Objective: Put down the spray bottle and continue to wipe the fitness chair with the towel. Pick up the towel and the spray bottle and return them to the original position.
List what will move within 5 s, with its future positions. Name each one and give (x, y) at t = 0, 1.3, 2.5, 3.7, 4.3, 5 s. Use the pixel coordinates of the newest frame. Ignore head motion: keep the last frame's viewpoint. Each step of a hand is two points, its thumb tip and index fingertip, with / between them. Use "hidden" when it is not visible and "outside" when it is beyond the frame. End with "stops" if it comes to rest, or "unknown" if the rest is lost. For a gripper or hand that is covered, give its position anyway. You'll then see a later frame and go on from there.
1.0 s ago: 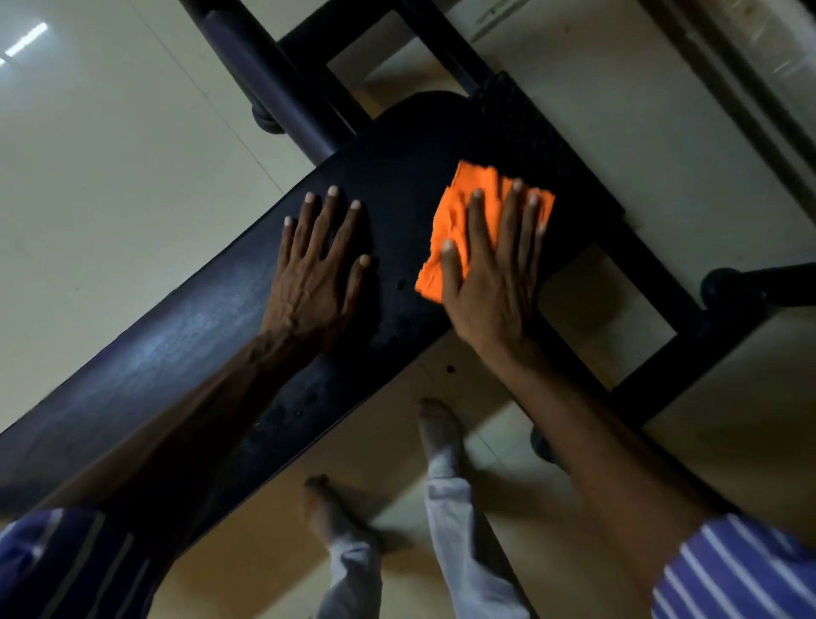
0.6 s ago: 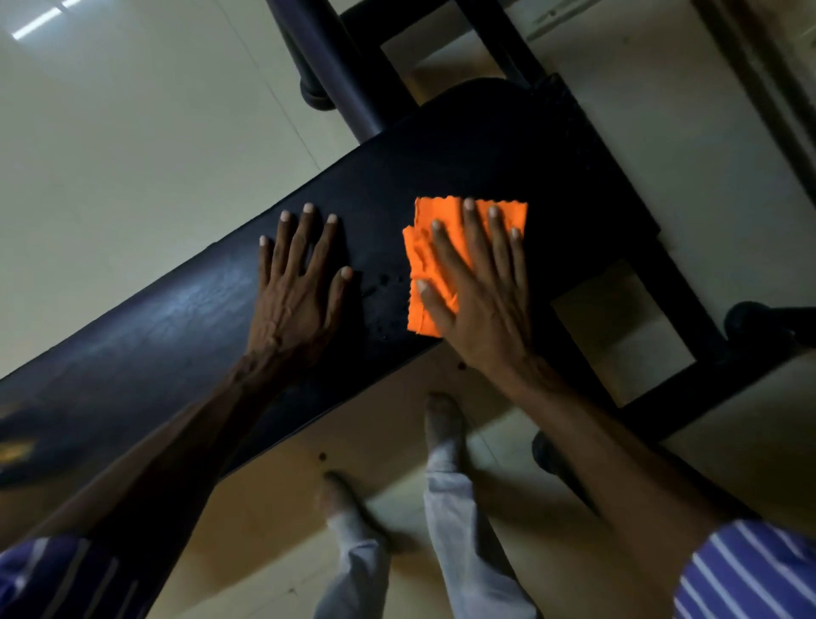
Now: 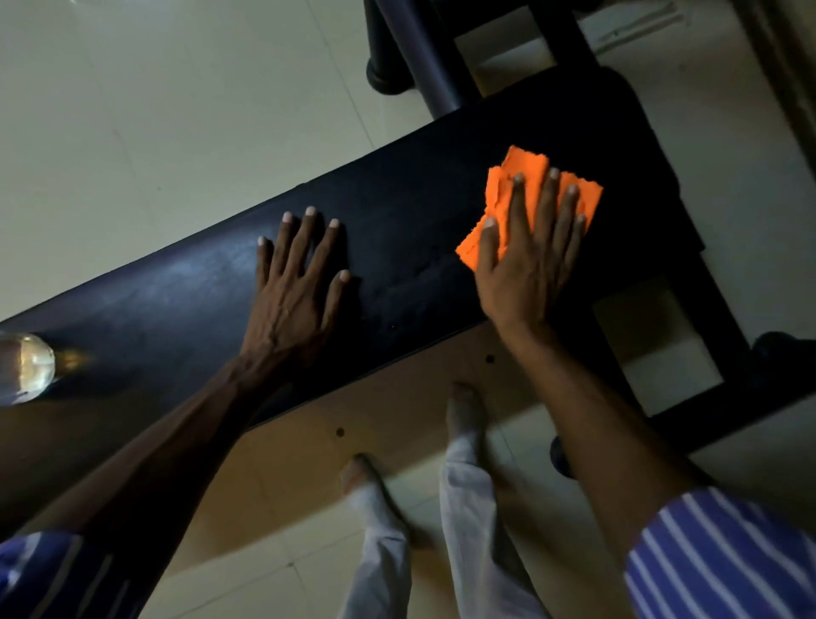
orange towel: (527, 214) (391, 296) (236, 388) (136, 418) (134, 422) outside
clear spray bottle with white and red trigger: (18, 368) (18, 368) (18, 368) (18, 368) (18, 368) outside
left hand: (342, 271)/(330, 222) (266, 330)/(249, 282) (150, 407)/(149, 351) (51, 463)/(66, 422) (120, 427)/(101, 433) outside
right hand: (496, 218)/(527, 179) (356, 321)/(384, 249) (196, 401)/(218, 349) (114, 458)/(113, 391) (164, 405)/(168, 376) outside

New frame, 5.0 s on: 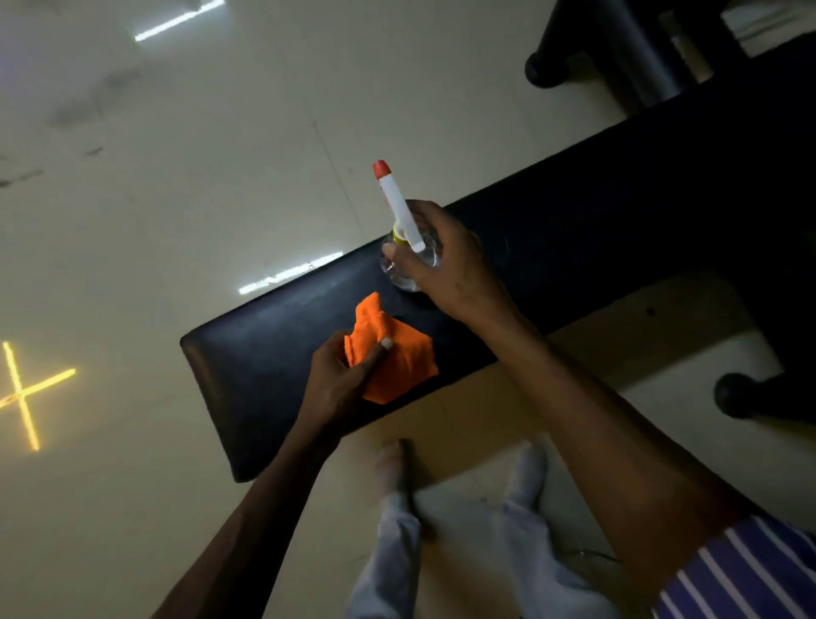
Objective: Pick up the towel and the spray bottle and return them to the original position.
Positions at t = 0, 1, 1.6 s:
orange towel: (389, 352) (544, 590) outside
clear spray bottle with white and red trigger: (408, 240) (696, 581) outside
left hand: (389, 343)/(378, 347) (562, 593)/(538, 564) outside
right hand: (392, 249)/(403, 219) outside outside

